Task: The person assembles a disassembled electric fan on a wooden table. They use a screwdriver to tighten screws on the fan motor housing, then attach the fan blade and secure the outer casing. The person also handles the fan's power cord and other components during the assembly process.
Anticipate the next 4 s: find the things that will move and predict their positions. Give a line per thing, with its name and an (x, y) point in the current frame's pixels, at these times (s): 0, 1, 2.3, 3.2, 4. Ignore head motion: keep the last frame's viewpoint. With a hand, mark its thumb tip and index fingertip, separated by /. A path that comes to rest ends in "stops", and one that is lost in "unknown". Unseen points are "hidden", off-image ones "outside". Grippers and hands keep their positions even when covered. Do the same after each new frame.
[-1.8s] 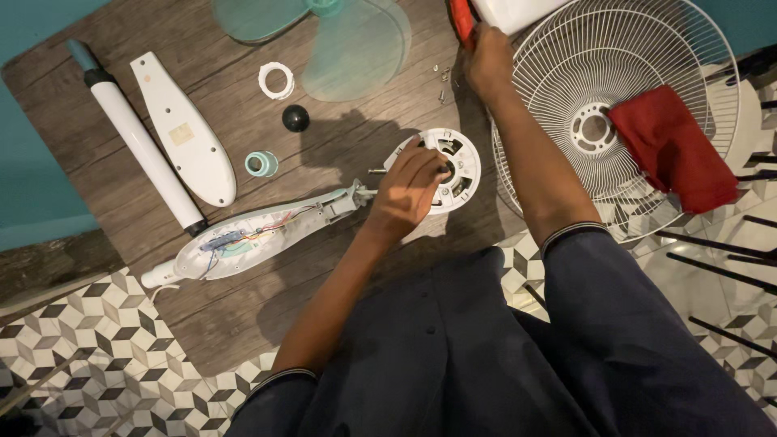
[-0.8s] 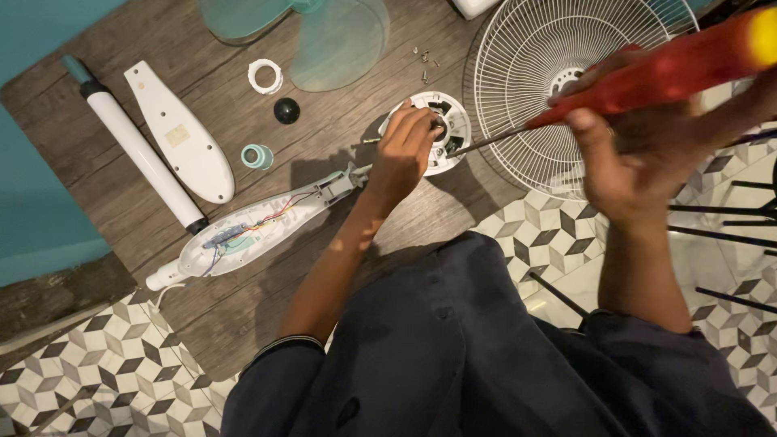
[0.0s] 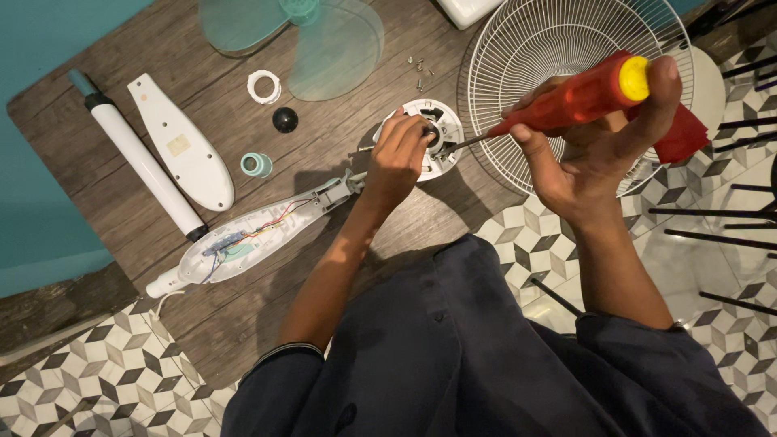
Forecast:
red screwdriver with yellow cap: (559, 108) (543, 122) (509, 128) (502, 132) (510, 130)
right hand: (517, 126)/(659, 78) (509, 140)/(627, 101) (491, 146)/(539, 96) (499, 147)/(526, 101) (498, 144)/(530, 96)

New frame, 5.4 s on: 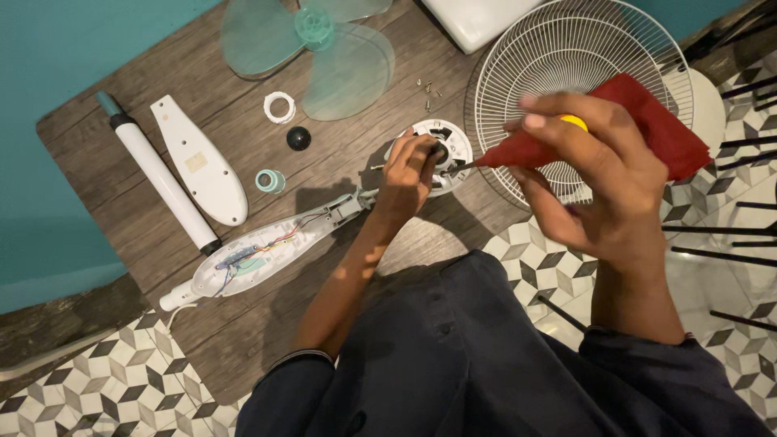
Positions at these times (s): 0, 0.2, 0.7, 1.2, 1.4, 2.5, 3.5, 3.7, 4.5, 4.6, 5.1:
red screwdriver with yellow cap: (517, 151) (516, 150) (515, 152) (515, 150) (522, 153) (527, 150) (529, 154) (527, 156) (531, 161) (528, 163) (550, 155)
right hand: (509, 165)/(532, 122) (511, 167)/(531, 120) (507, 164)/(522, 123) (511, 170)/(523, 125) (505, 164)/(528, 125) (515, 166)/(532, 122) (508, 170)/(535, 124) (510, 173)/(535, 126) (522, 180)/(544, 126) (515, 180)/(538, 127) (527, 169)/(592, 105)

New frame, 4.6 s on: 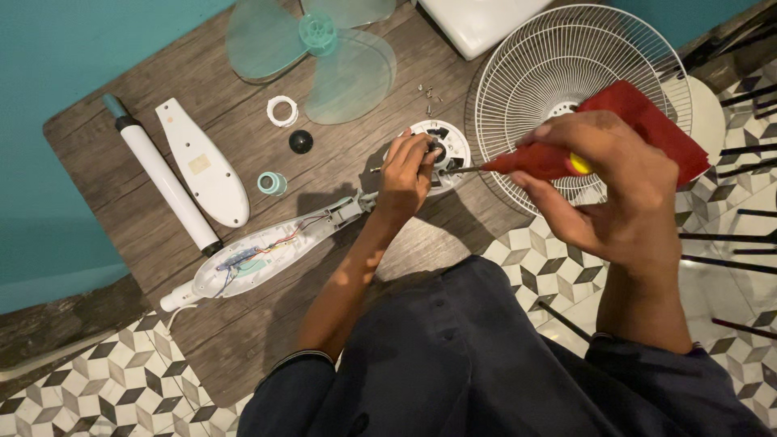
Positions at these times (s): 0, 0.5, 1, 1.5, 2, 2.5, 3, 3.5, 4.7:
red screwdriver with yellow cap: (532, 161) (553, 154) (632, 125) (628, 116) (607, 131) (599, 47) (623, 104) (594, 105) (576, 117)
left hand: (437, 154)/(430, 142) (437, 153)/(431, 144) (438, 154)/(431, 145) (438, 154)/(432, 149) (439, 156)/(435, 148) (439, 159)/(435, 151) (441, 164)/(439, 154) stops
right hand: (518, 179)/(542, 126) (531, 169)/(595, 105) (617, 130)/(710, 78) (630, 118)/(736, 67) (606, 127)/(705, 82) (620, 32)/(706, 2) (626, 99)/(749, 71) (590, 112)/(689, 65) (570, 137)/(658, 79)

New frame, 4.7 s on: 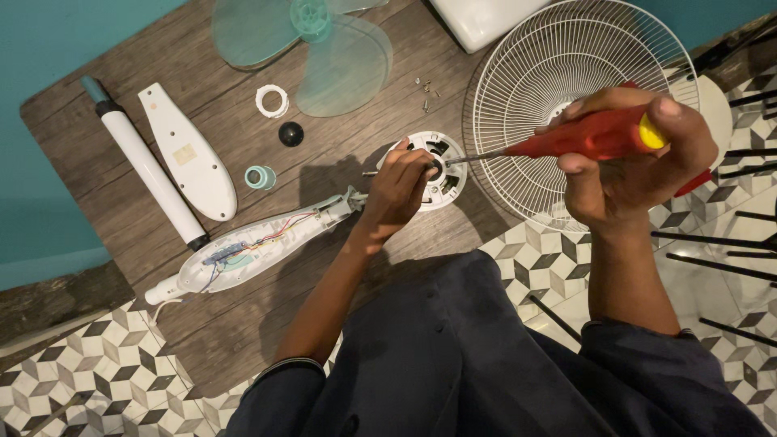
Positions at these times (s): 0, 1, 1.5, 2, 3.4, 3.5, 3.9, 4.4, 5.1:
red screwdriver with yellow cap: (571, 140) (556, 154) (556, 147) (516, 153) (530, 141) (528, 138) (535, 147) (578, 130) (473, 37)
right hand: (564, 158)/(660, 108) (570, 174)/(642, 122) (570, 164)/(637, 116) (507, 172)/(550, 132) (516, 146)/(547, 106) (515, 150)/(546, 110) (516, 155)/(554, 110) (583, 126)/(669, 74) (458, 18)/outside

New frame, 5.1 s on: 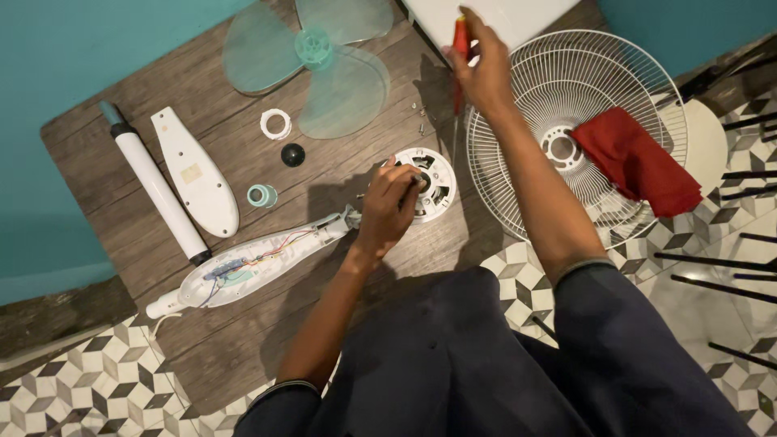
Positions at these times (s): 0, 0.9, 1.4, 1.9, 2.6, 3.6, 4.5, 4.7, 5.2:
red screwdriver with yellow cap: (460, 67) (454, 99) stops
left hand: (420, 185)/(417, 176) (422, 188)/(420, 174) (438, 230)/(391, 160) (437, 228)/(401, 159) (435, 239)/(391, 166) (434, 234)/(394, 162) (443, 234)/(396, 161) (445, 233)/(399, 160) (444, 219)/(398, 150)
right hand: (445, 50)/(464, 6) (428, 188)/(423, 174) (431, 189)/(422, 180) (431, 191)/(422, 183) (425, 195)/(419, 185) (437, 233)/(448, 154) (467, 211)/(461, 160) (471, 168)/(465, 143) (436, 110)/(431, 102)

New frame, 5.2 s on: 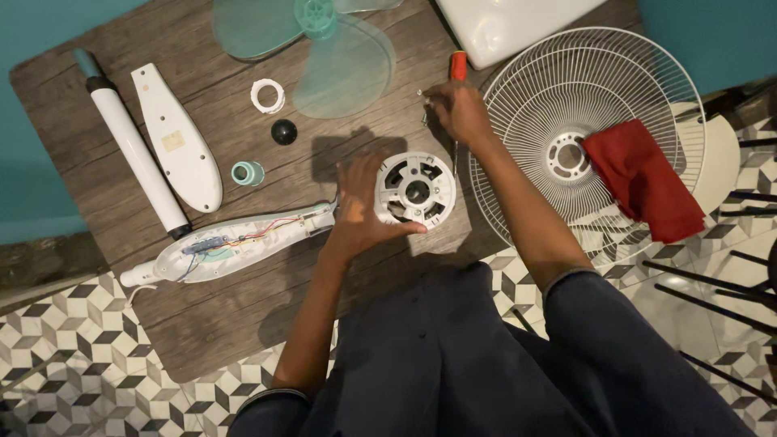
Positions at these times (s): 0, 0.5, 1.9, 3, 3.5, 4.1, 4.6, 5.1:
round white fan motor housing: (414, 191) (419, 195) (422, 205) stops
small metal screw: hidden (423, 92) (443, 160) (421, 195) (423, 191) stops
left hand: (424, 232)/(383, 153) (427, 236)/(392, 157) (430, 247)/(395, 165) (430, 252)/(393, 173) stops
right hand: (434, 104)/(430, 94) (430, 100)/(427, 88) (447, 163)/(445, 157) (426, 200)/(420, 192) (424, 192)/(424, 186) (426, 199)/(422, 188) (425, 192)/(424, 185) (426, 187)/(427, 181)

